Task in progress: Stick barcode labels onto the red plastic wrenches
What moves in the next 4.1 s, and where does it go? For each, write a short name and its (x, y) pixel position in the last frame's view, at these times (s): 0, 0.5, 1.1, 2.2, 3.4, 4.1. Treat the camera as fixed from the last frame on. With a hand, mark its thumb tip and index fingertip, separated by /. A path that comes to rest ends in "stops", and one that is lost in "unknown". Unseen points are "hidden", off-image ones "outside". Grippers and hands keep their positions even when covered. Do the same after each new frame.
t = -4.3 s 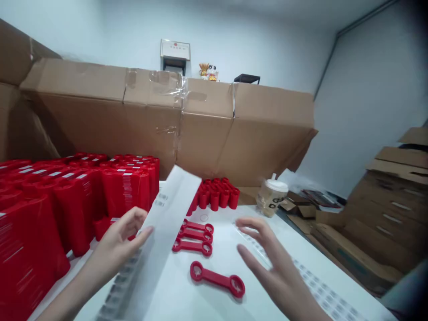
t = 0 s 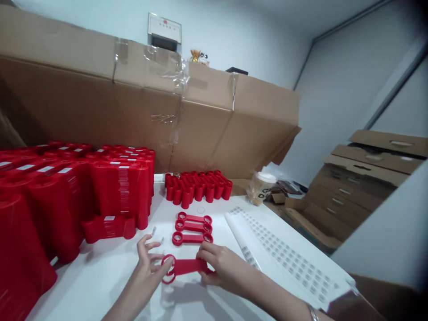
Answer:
red plastic wrench stack: (187, 266) (154, 232) (152, 232) (184, 216) (196, 217) (196, 217)
small barcode label: (162, 241) (151, 216) (142, 218) (167, 198) (189, 217) (189, 217)
small barcode label: (153, 232) (133, 212) (120, 209) hidden (183, 244) (183, 245)
left hand: (170, 249)/(151, 237) (148, 230)/(131, 218) (139, 227)/(121, 218) (169, 202)/(160, 204) (189, 208)/(182, 224) (190, 209)/(182, 222)
right hand: (204, 273)/(200, 267) (172, 236)/(168, 233) (166, 223)/(166, 227) (197, 208)/(201, 219) (202, 207)/(206, 220) (203, 207)/(205, 219)

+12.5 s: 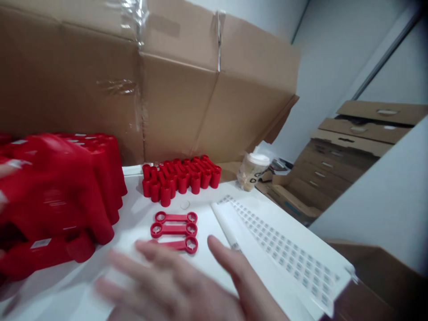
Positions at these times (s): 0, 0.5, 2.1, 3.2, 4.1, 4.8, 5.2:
red plastic wrench stack: hidden (110, 233) outside (173, 310) (175, 310) (182, 284) (68, 178)
small barcode label: hidden (104, 234) outside (178, 310) (178, 308) (183, 288) (85, 178)
small barcode label: hidden (105, 188) hidden (160, 248) hidden hidden hidden

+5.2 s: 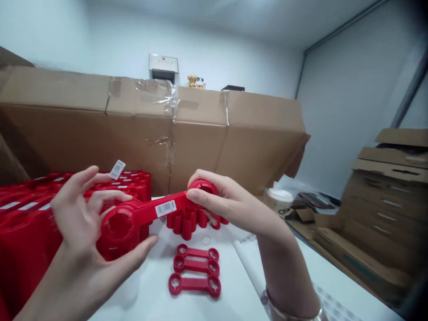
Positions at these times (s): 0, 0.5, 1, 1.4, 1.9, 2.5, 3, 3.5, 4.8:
red plastic wrench stack: (160, 209) (162, 215) (188, 229) (188, 220) (180, 218) (170, 218) (165, 223) (166, 224) (162, 215)
small barcode label: (166, 209) (168, 218) (195, 236) (192, 224) (187, 224) (177, 222) (170, 229) (170, 230) (165, 221)
small barcode label: (118, 169) (132, 195) (149, 199) (148, 193) (146, 195) (144, 197) (167, 217) (167, 217) (147, 203)
left hand: (150, 220)/(110, 166) (135, 199)/(133, 183) (159, 214)/(143, 187) (165, 205)/(138, 184) unknown
right hand: (186, 195)/(194, 204) (186, 209)/(189, 212) (213, 227)/(215, 227) (210, 208)/(211, 215) (201, 197)/(209, 212) (190, 199)/(192, 208) (183, 202)/(189, 214) (182, 203)/(189, 214) (179, 195)/(184, 207)

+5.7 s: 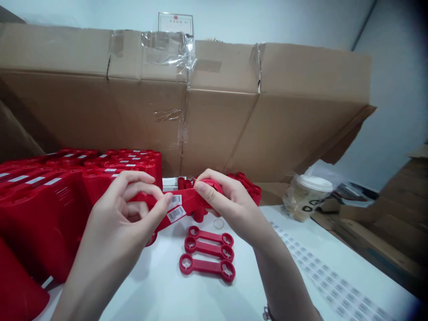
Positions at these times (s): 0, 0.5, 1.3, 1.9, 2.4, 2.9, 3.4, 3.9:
red plastic wrench stack: (174, 208) (173, 204) (173, 205) (170, 200) (165, 190) (165, 190) (186, 192) (196, 196)
small barcode label: (177, 214) (175, 212) (175, 215) (173, 209) (171, 204) (168, 200) (196, 199) (208, 202)
small barcode label: (175, 201) (173, 196) (175, 197) (173, 193) (165, 184) (170, 183) (193, 182) (202, 186)
left hand: (175, 190)/(154, 183) (173, 187)/(153, 183) (177, 186)/(155, 183) (165, 182)/(133, 179) (170, 182)/(131, 169) (165, 176)/(129, 174) (155, 178)/(147, 183) (159, 193)/(158, 176)
right hand: (194, 179)/(199, 197) (191, 177)/(197, 197) (193, 179)/(198, 198) (192, 173)/(198, 193) (188, 176)/(192, 192) (191, 172)/(196, 190) (215, 165)/(217, 185) (221, 163)/(221, 188)

